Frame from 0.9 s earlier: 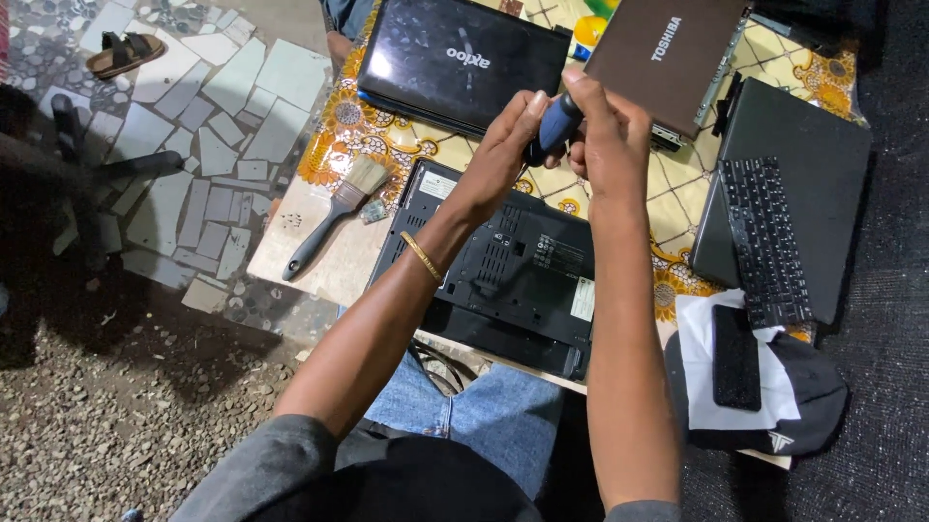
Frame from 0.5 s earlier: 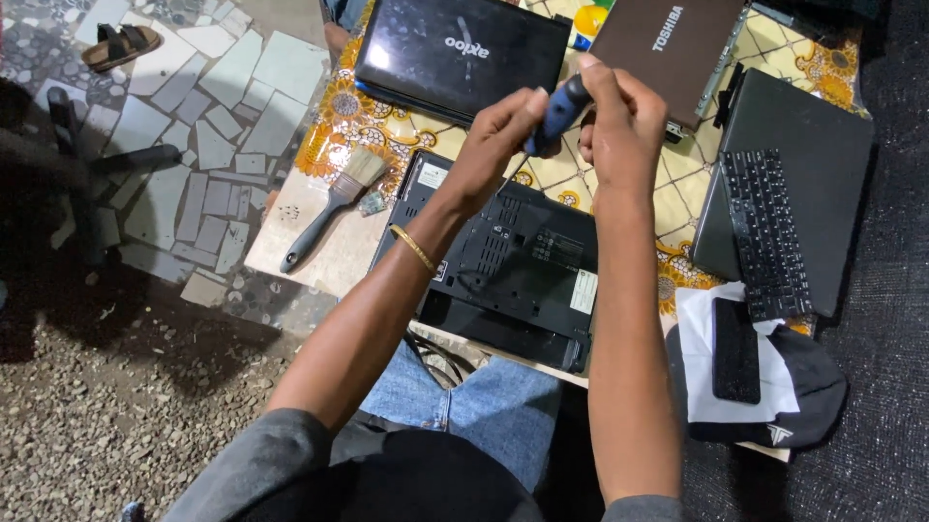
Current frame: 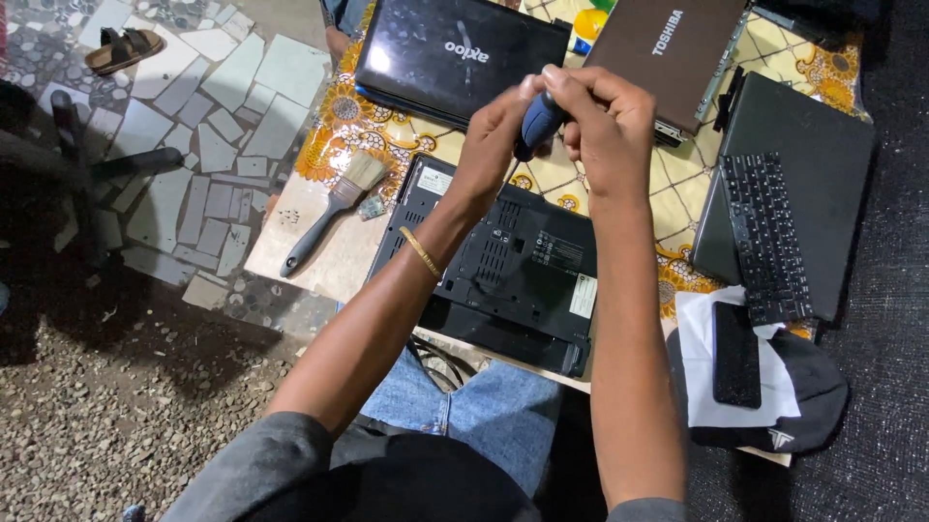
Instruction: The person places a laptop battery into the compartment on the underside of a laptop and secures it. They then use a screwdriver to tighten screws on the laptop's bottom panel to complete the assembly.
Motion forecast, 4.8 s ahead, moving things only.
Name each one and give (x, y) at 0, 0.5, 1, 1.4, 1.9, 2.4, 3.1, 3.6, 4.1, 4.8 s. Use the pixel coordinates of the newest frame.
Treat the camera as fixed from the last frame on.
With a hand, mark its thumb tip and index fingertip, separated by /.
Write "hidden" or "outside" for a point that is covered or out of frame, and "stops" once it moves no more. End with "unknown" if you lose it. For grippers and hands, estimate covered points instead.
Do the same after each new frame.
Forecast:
blue-handled screwdriver: (536, 130) (541, 119) (548, 115) (543, 101) (373, 170) (390, 189) (390, 189) hidden hidden hidden
black laptop with white stickers: (488, 267) (488, 267) (488, 267) (488, 267) (488, 267) (489, 268) (495, 275) (499, 293) (530, 286) (576, 257)
left hand: (533, 87)/(553, 115) (536, 107)/(547, 115) (543, 136)/(556, 115) (556, 124)/(558, 106) (388, 196)/(374, 178) (410, 243)/(399, 218) (409, 247)/(393, 220) (409, 237)/(382, 202) (424, 193)/(415, 174) (429, 206)/(433, 172)
right hand: (552, 76)/(542, 83) (567, 55)/(547, 66) (570, 59)/(546, 76) (651, 114)/(611, 101) (618, 239)/(625, 234) (575, 225)/(604, 216) (571, 214)/(606, 234) (615, 237)/(634, 245) (671, 241)/(693, 235) (674, 270)/(720, 226)

